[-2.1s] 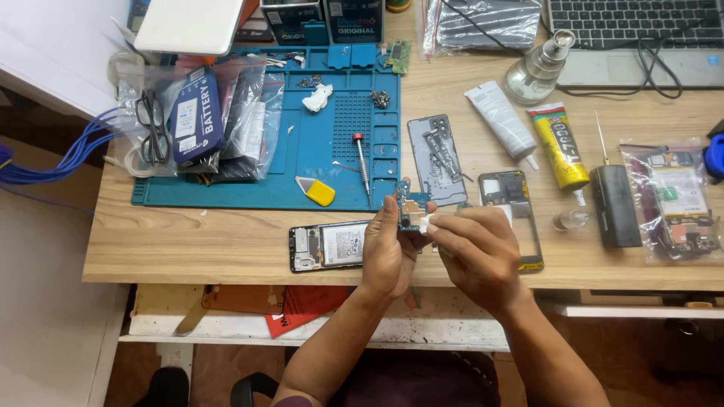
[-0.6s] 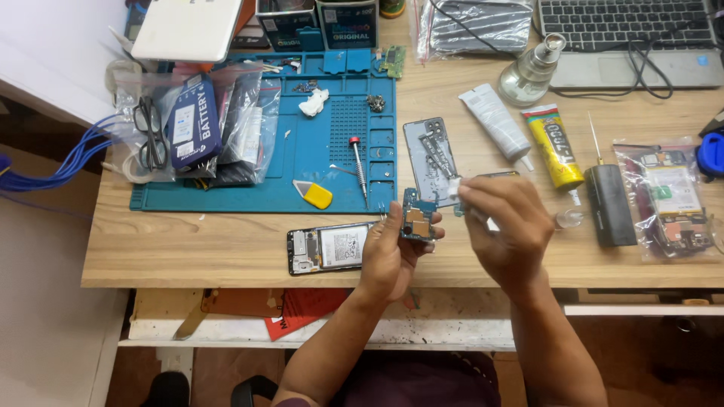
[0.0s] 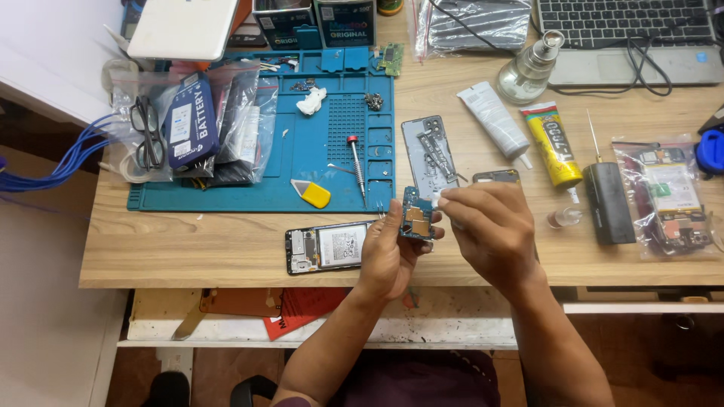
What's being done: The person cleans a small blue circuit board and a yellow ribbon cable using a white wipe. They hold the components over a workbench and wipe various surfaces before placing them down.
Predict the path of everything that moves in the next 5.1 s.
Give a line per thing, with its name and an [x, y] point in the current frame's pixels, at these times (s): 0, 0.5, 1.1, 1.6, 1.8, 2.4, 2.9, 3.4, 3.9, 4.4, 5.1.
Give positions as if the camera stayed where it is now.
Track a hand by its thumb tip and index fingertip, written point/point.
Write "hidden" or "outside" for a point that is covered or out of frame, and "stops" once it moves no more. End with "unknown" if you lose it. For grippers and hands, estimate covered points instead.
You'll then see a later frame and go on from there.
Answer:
small blue circuit board: [416, 216] [419, 219] [418, 222] [420, 214] [442, 202] [419, 222] [406, 213] [414, 221] [423, 230] [426, 236] [426, 237]
white wipe: [442, 201] [416, 204] [448, 204] [455, 217] [463, 205] [445, 238] [490, 227] [467, 242] stops
small clear dropper bottle: [563, 217] [563, 217] [563, 217] [563, 217] [563, 217] [563, 217] [563, 217] [563, 217] [547, 216] [442, 215] [434, 220]
left hand: [394, 200]/[427, 213] [399, 206]/[427, 222] [395, 209]/[427, 216] [404, 209]/[409, 183] [411, 221]/[406, 192] [420, 236]/[410, 189] [401, 223]/[405, 185] [407, 227]/[408, 187] [411, 232]/[428, 197] [415, 240]/[430, 202] [415, 243]/[433, 203]
right hand: [450, 196]/[441, 212] [429, 206]/[417, 215] [455, 205]/[453, 199] [437, 229]/[439, 223] [468, 209]/[466, 220] [448, 228]/[443, 236] [489, 223]/[498, 203] [560, 232]/[616, 231] [539, 215]/[555, 192] [455, 216]/[442, 205] [451, 219]/[435, 212]

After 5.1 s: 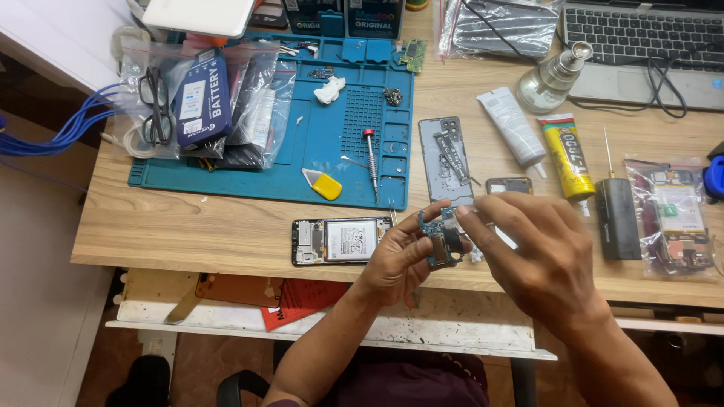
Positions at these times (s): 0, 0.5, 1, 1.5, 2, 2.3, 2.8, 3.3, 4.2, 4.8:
small clear dropper bottle: [460, 220] [462, 221] [475, 223] [479, 222] [479, 219] [481, 209] [461, 218] [476, 226] [473, 227] [467, 221]
right hand: [478, 221]/[462, 212] [482, 223]/[467, 215] [496, 219]/[478, 209] [501, 214]/[484, 206] [500, 211]/[483, 204] [501, 206]/[484, 199] [474, 215]/[462, 212] [499, 221]/[485, 216] [490, 221]/[480, 214] [487, 218]/[467, 213]

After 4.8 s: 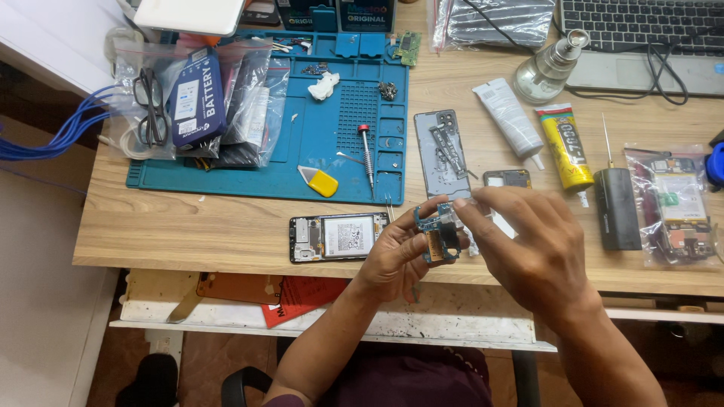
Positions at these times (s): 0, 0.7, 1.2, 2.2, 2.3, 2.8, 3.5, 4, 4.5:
small blue circuit board: [439, 234] [439, 234] [438, 235] [424, 226] [423, 227] [429, 232] stops
white wipe: [472, 245] [472, 245] [472, 245] [472, 245] [479, 230] [474, 218] [434, 205] [432, 205] [425, 215]
small clear dropper bottle: [459, 215] [469, 216] [474, 216] [567, 220] stops
left hand: [427, 239]/[445, 200] [427, 240]/[446, 200] [427, 241]/[445, 199] [410, 235]/[424, 190] [412, 236]/[425, 190] [417, 238]/[434, 194] stops
right hand: [479, 211]/[458, 207] [492, 209]/[469, 208] [487, 209]/[476, 206] [561, 244]/[568, 234] [471, 244]/[490, 230] [474, 214]/[464, 205] [443, 199]/[437, 200] [445, 203]/[437, 204] [439, 215]/[426, 223]

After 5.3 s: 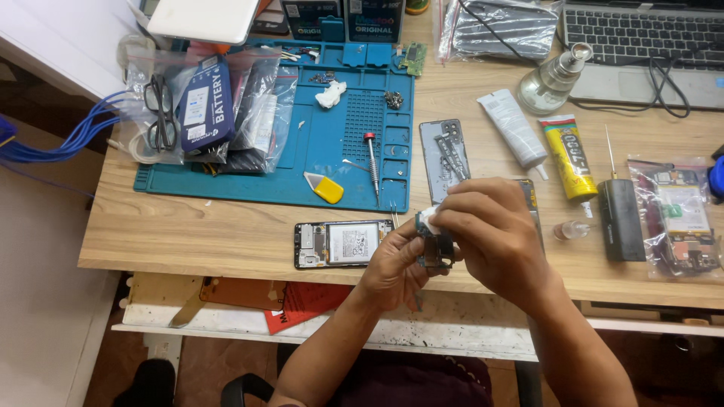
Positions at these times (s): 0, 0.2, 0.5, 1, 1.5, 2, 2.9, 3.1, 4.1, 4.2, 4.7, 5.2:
white wipe: [430, 218] [432, 219] [437, 214] [442, 201] [432, 227] [436, 220] [443, 218] [439, 221] [446, 215] [440, 218] [436, 215] [447, 206]
left hand: [422, 241]/[440, 223] [421, 242]/[441, 223] [423, 239]/[444, 218] [424, 241]/[445, 214] [426, 239]/[445, 219] [426, 239]/[446, 217] [424, 238]/[446, 207] [426, 242]/[445, 217] [420, 240]/[439, 216] [421, 240]/[439, 219] [421, 235]/[437, 221] [421, 231]/[438, 211]
right hand: [441, 216]/[433, 227] [442, 215]/[435, 225] [444, 210]/[439, 216] [451, 197]/[445, 202] [437, 226]/[433, 226] [442, 223]/[439, 223] [448, 220]/[441, 229] [443, 218]/[438, 229] [450, 217]/[446, 224] [444, 219]/[442, 226] [439, 216]/[437, 225] [451, 209]/[445, 215]

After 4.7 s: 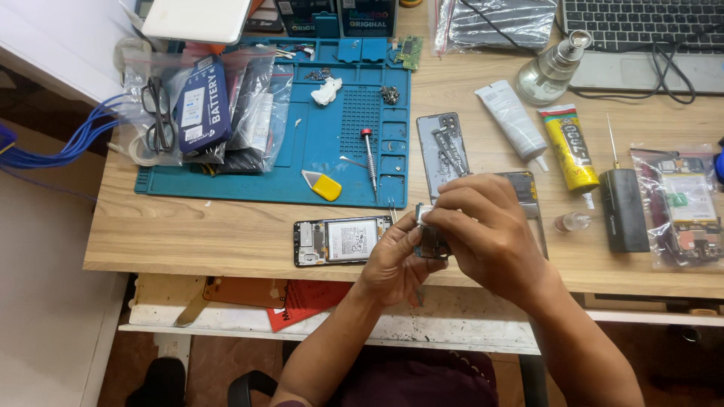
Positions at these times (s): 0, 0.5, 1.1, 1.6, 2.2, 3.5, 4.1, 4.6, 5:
small blue circuit board: [431, 235] [430, 229] [432, 239] [432, 230] [429, 227] [431, 223] [435, 226] [432, 226] [424, 213]
white wipe: [425, 214] [437, 205] [425, 216] [429, 206] [429, 206] [471, 177] [445, 197] [442, 199] [445, 222]
left hand: [418, 233]/[433, 218] [417, 229]/[433, 209] [419, 235]/[434, 218] [419, 229]/[426, 211] [419, 225]/[423, 217] [421, 221]/[428, 212] [424, 223]/[441, 212] [421, 225]/[438, 211] [412, 215]/[424, 200]
right hand: [432, 214]/[430, 224] [443, 207]/[438, 213] [429, 212]/[428, 221] [435, 204]/[433, 214] [433, 206]/[430, 213] [478, 176]/[473, 179] [453, 191]/[448, 198] [449, 197]/[444, 203] [447, 223]/[445, 227]

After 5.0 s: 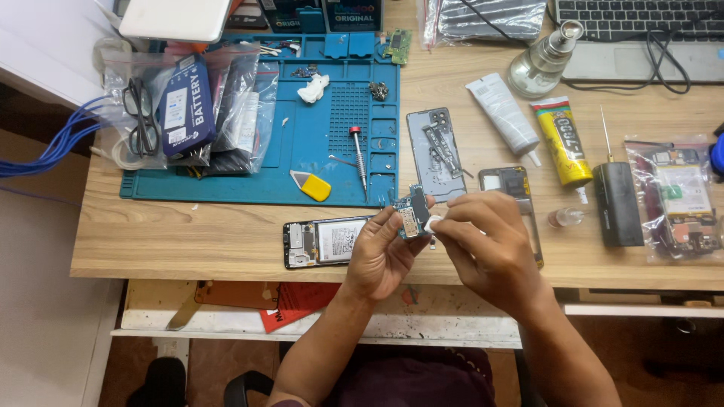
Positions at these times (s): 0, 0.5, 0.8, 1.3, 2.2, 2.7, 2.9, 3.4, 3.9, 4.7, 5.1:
small blue circuit board: [414, 214] [415, 214] [417, 213] [420, 222] [424, 225] [429, 224] [425, 229] [429, 226] [430, 228] stops
white wipe: [433, 224] [421, 228] [422, 226] [418, 210] [421, 205] [428, 192] [431, 187] [440, 177] [424, 198] [434, 206] [426, 213]
left hand: [401, 216]/[414, 200] [403, 219]/[405, 217] [405, 220]/[412, 212] [411, 224]/[421, 211] [415, 225]/[426, 215] [416, 225]/[427, 215] [413, 226]/[424, 216] [417, 226]/[432, 215] [415, 228]/[428, 216] [415, 227]/[425, 218] [417, 230]/[426, 223]
right hand: [436, 224]/[433, 229] [426, 228]/[425, 233] [425, 225]/[424, 231] [425, 209]/[421, 216] [428, 207]/[424, 212] [437, 192]/[432, 196] [417, 199]/[414, 201] [441, 174]/[436, 174] [432, 200]/[429, 204] [438, 209]/[433, 213] [433, 213]/[428, 221]

